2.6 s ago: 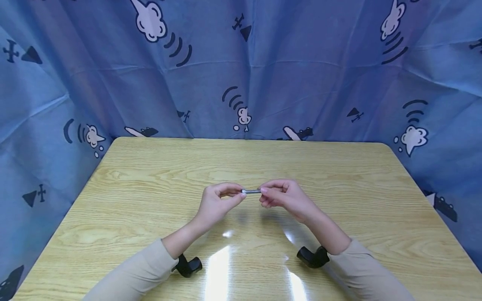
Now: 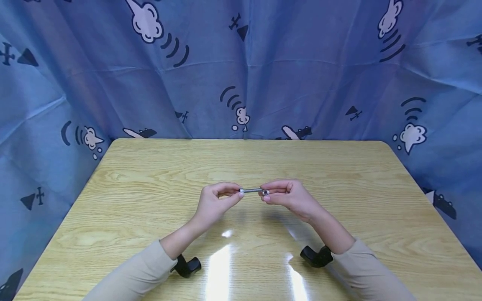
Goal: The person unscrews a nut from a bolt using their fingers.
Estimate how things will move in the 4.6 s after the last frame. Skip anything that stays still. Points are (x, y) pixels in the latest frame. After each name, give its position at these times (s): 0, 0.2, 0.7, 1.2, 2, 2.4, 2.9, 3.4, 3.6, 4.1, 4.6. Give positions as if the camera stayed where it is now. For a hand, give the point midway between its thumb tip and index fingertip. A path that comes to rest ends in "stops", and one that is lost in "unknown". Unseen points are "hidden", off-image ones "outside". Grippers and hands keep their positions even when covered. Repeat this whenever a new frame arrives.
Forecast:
silver metal bolt: (250, 191) (250, 191) (249, 194) (248, 199) (247, 199) (247, 202) (246, 207) (246, 210) stops
silver hex nut: (265, 192) (266, 193) (267, 194) (268, 196) (268, 199) (267, 200) (265, 204) (264, 208) stops
left hand: (250, 192) (250, 192) (249, 194) (249, 199) (249, 199) (250, 201) (251, 206) (249, 208) stops
right hand: (270, 192) (271, 193) (273, 194) (274, 196) (273, 201) (272, 201) (271, 205) (270, 209) stops

